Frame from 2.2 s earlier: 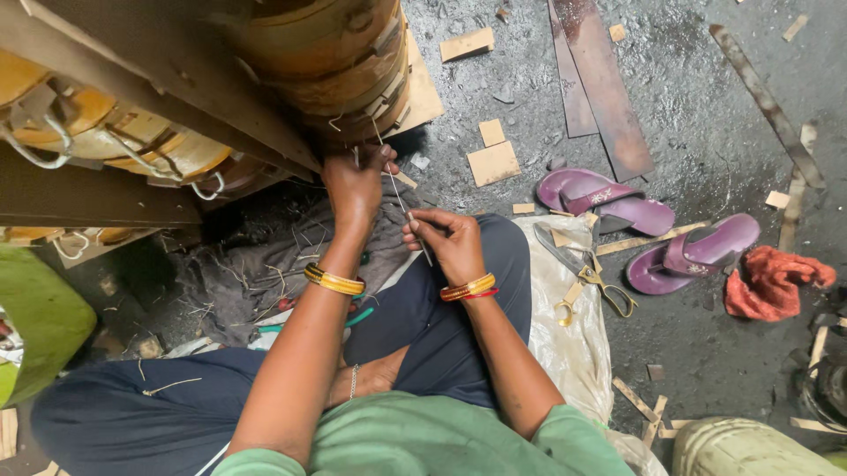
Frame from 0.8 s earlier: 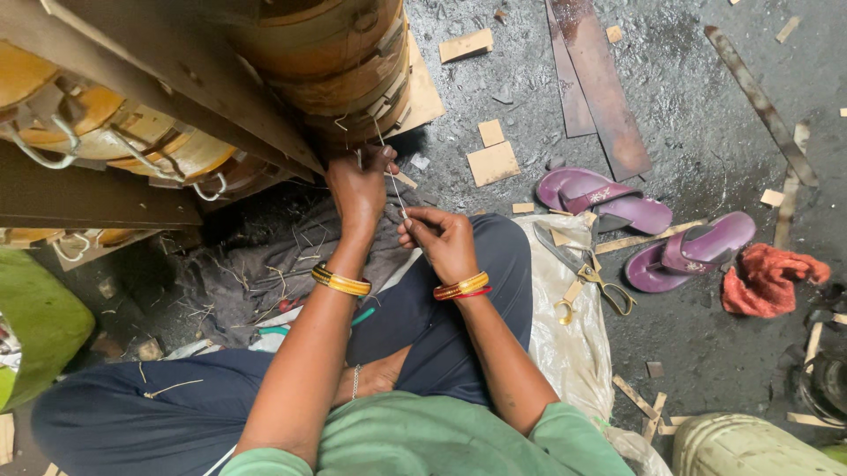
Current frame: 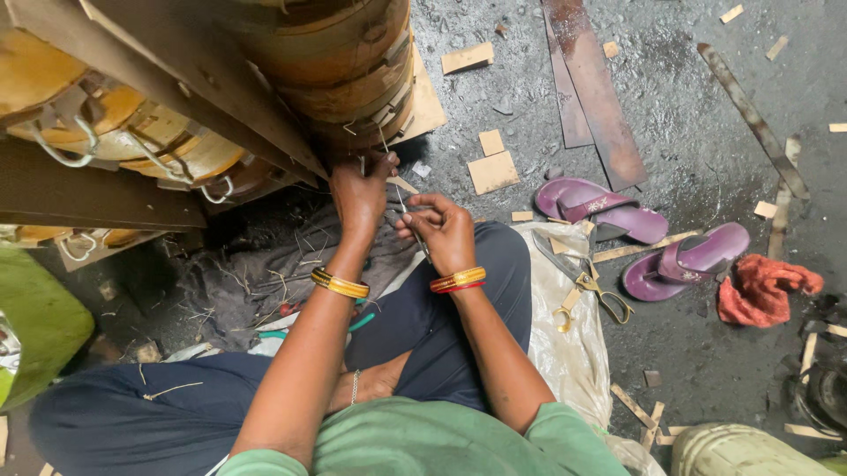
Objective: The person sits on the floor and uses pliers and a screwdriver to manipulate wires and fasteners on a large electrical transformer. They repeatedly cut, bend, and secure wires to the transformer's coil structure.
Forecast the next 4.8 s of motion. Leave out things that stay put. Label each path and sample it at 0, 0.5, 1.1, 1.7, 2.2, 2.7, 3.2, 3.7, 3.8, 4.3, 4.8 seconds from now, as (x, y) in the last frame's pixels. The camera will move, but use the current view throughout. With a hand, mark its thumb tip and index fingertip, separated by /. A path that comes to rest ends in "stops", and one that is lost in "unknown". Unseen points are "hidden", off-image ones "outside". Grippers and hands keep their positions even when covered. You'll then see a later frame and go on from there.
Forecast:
short white insulating sleeve: (412, 225) (402, 200) (389, 191) (384, 179) (394, 178) (392, 148) (386, 149) (384, 156) (384, 156) (387, 149) (393, 149)
short white insulating sleeve: (363, 165) (356, 163) (344, 155) (332, 156) (347, 163) (355, 170) (346, 172) (341, 173) (344, 170) (349, 181) (352, 191)
thin coil lead wire: (394, 180) (387, 145) (383, 141) (379, 138) (393, 136) (409, 175) (403, 177) (402, 183) (402, 183) (405, 179) (412, 180)
left hand: (392, 156)/(392, 164) (388, 155)/(391, 157) (383, 150)/(367, 145) (373, 142)/(362, 137) (382, 141)/(383, 140) (378, 132)/(387, 134) (377, 138)/(371, 142) (371, 137)/(367, 134) (374, 131)/(367, 131) (373, 151)/(383, 147) (371, 149)/(389, 149)
right hand: (410, 215)/(410, 204) (394, 170)/(406, 170) (380, 179)/(379, 181) (379, 178)/(378, 185) (395, 169)/(382, 183) (399, 184)/(398, 198) stops

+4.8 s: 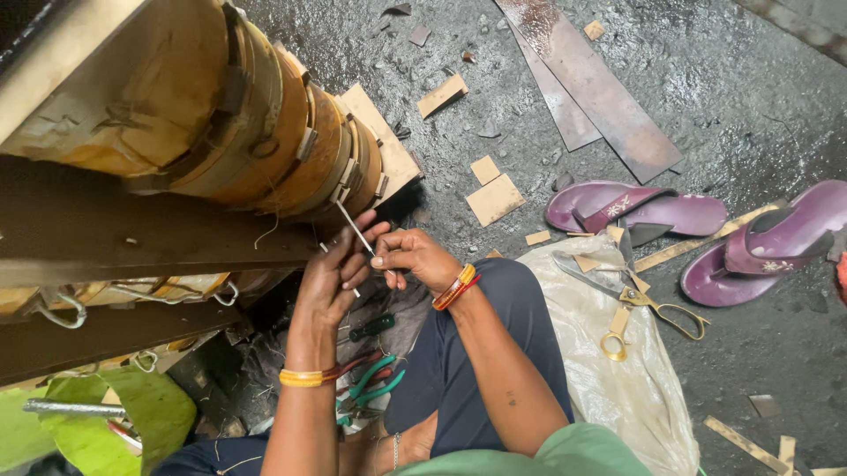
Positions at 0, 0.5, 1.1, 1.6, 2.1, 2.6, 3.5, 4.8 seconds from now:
short white insulating sleeve: (355, 227) (356, 227) (348, 211) stops
short white insulating sleeve: (339, 270) (342, 256) (337, 253) (353, 268) (368, 283) (379, 300) (377, 299) (352, 255)
thin coil lead wire: (373, 254) (372, 252) (365, 237) (366, 246) stops
thin coil lead wire: hidden hidden hidden (321, 225) (331, 235) (344, 238) (344, 239) (332, 222)
left hand: (344, 229)/(366, 219) (348, 212)/(357, 213) (343, 209)/(359, 209) (339, 266)/(332, 245) (337, 256)/(335, 251) (354, 258)/(361, 254) (357, 260)/(359, 253) (338, 235)/(337, 227)
right hand: (377, 259)/(383, 267) (374, 264)/(385, 272) (382, 254)/(386, 266) (362, 301)/(353, 291) (373, 276)/(366, 256) (379, 291)/(368, 276) (378, 288)/(370, 272) (359, 269)/(365, 277)

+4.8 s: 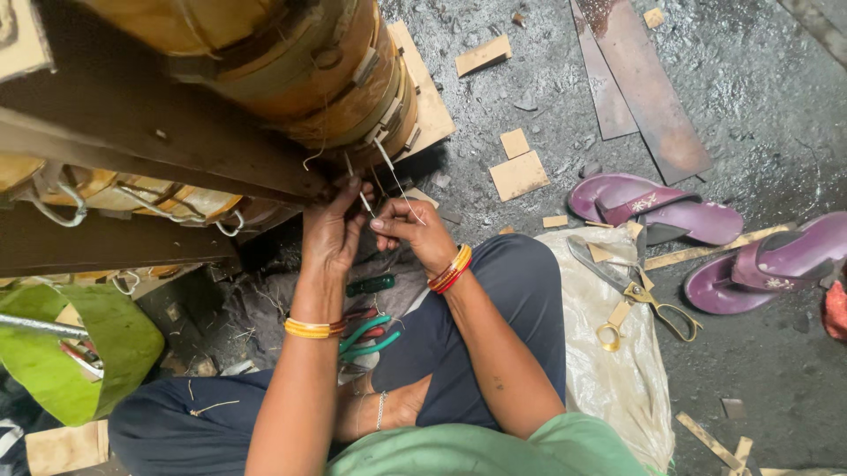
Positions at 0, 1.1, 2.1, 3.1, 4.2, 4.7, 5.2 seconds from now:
short white insulating sleeve: (367, 206) (360, 191) (353, 187) hidden hidden hidden hidden
thin coil lead wire: (404, 196) (404, 196) (404, 196) (395, 175) (402, 179) (398, 174) (393, 174)
thin coil lead wire: (349, 167) (349, 165) (366, 217) hidden hidden hidden hidden
left hand: (353, 183)/(351, 174) (350, 189)/(355, 175) (338, 186)/(338, 176) (375, 145)/(362, 155) (367, 171)/(365, 162) (354, 168)/(361, 160) (357, 162)/(356, 159)
right hand: (373, 222)/(378, 231) (376, 224)/(383, 233) (381, 223)/(377, 228) (383, 188)/(387, 191) (382, 164)/(377, 155) (387, 155)/(377, 160) (380, 160)/(371, 161)

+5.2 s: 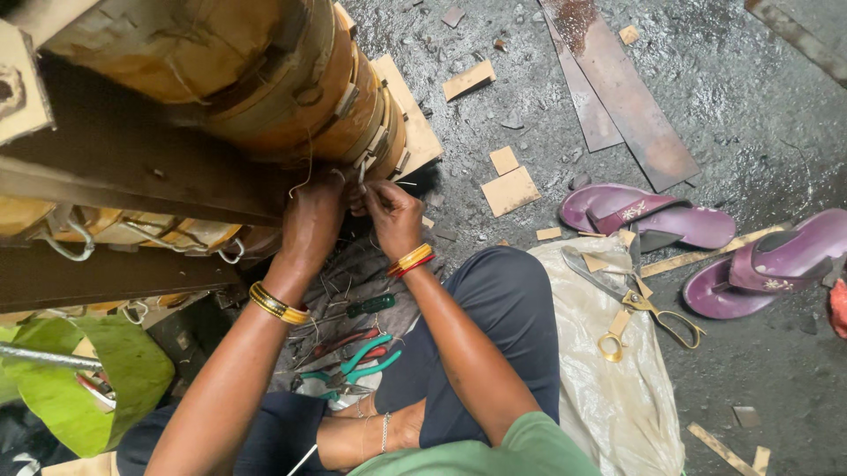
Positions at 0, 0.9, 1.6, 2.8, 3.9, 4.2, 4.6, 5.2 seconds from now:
thin coil lead wire: (368, 201) (353, 212) (370, 216) (361, 202) (371, 217) (372, 203) (372, 207) (369, 214)
left hand: (343, 189)/(342, 186) (351, 186)/(348, 172) (356, 185)/(352, 173) stops
right hand: (366, 186)/(357, 187) (366, 192)/(369, 185) (379, 190)/(388, 190) (368, 188)/(369, 186) (375, 194)/(378, 188) (375, 184)/(374, 201) (371, 190)/(372, 186) (372, 195)/(377, 187)

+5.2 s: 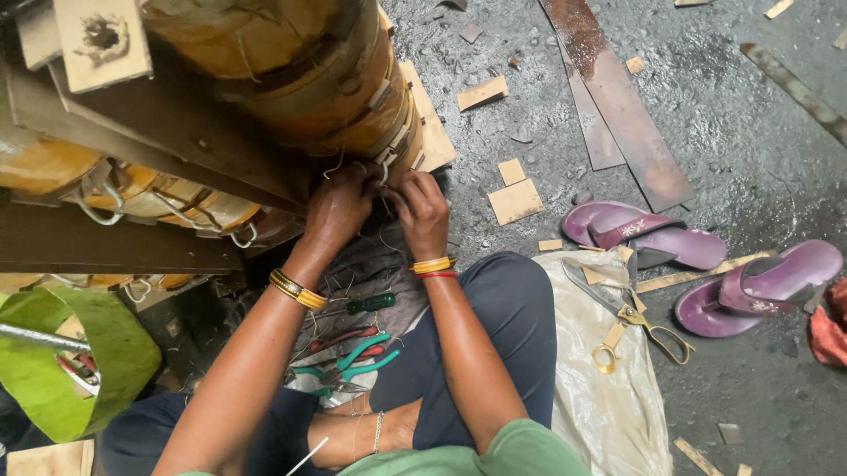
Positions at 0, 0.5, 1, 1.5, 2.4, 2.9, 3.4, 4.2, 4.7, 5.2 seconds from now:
teal-handled wire cutters: (359, 361) (359, 361) (359, 361) (359, 361) (359, 361) (358, 323) (385, 248) (390, 237) (393, 263) hidden
left hand: (376, 184)/(377, 172) (374, 184)/(376, 175) (376, 183)/(377, 172) (375, 185)/(376, 173) (379, 187)/(386, 176) (381, 185)/(380, 177) (383, 183)/(382, 174) (387, 185)/(381, 174) (381, 191)/(380, 172) (341, 182)/(349, 185)
right hand: (392, 194)/(399, 186) (397, 196)/(407, 181) (409, 187)/(414, 186) (400, 187)/(393, 204) (368, 342)/(362, 319) (367, 335)/(370, 313) (379, 253)/(376, 240) (387, 233)/(389, 240) (391, 269)/(404, 257) (377, 335)/(379, 317)

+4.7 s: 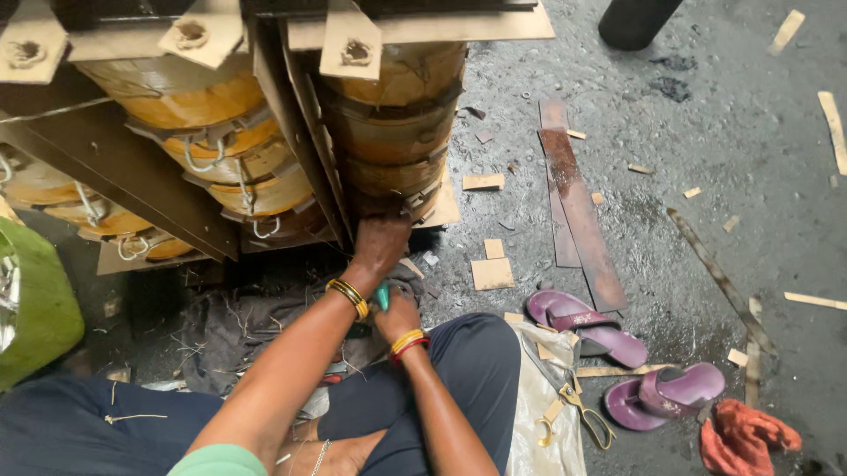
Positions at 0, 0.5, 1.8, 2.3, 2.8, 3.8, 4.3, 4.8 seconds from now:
teal-handled wire cutters: (381, 294) hidden (360, 350) stops
long paper-covered lead wire: hidden hidden (456, 158) (437, 192) (417, 224) (403, 245) (411, 244) (395, 248)
left hand: (399, 226)/(402, 211) (410, 201)/(407, 208) (431, 202)/(411, 175) (431, 192)/(441, 185) (368, 197)/(399, 198) (374, 257)/(387, 254) (400, 232)/(405, 229) (391, 249)/(389, 237)
right hand: (370, 301)/(384, 293) (339, 362)/(342, 346) (447, 160)/(455, 152) (473, 191)/(463, 195) (417, 257)/(413, 261) (407, 198)/(409, 192) (405, 252)/(406, 243) (402, 265)/(398, 257)

